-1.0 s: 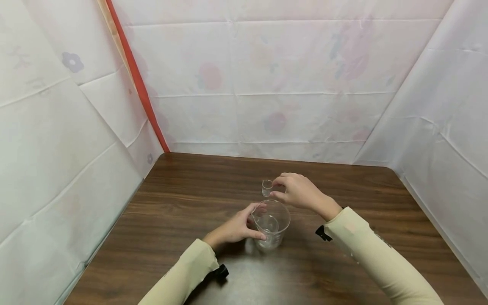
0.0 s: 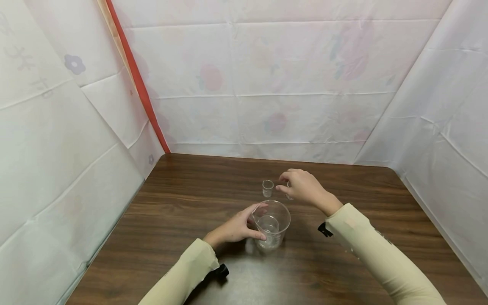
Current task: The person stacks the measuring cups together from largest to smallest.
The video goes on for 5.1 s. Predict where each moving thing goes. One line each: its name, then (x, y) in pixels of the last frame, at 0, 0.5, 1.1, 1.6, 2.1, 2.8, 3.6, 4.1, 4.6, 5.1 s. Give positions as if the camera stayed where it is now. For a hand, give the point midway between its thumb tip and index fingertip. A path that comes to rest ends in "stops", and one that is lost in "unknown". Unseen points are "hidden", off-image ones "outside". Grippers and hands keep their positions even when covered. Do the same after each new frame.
right hand: (272, 185) (275, 183) (277, 183) (278, 182) (280, 184) (282, 183) (285, 183) (286, 183) (288, 185) (288, 188)

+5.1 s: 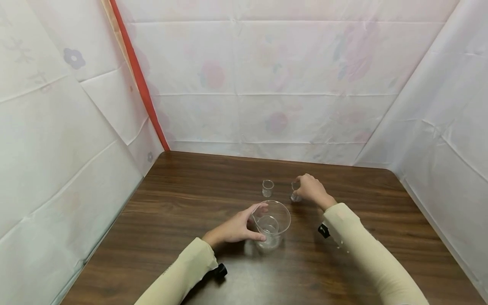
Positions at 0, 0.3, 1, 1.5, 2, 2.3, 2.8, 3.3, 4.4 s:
small clear glass beaker (second smallest): (297, 191) (297, 191) (297, 191) (297, 190) (297, 189) (297, 187) (297, 185) (296, 183) (295, 180)
right hand: (288, 188) (289, 188) (290, 186) (289, 186) (290, 185) (291, 184) (289, 182) (289, 179) (287, 176)

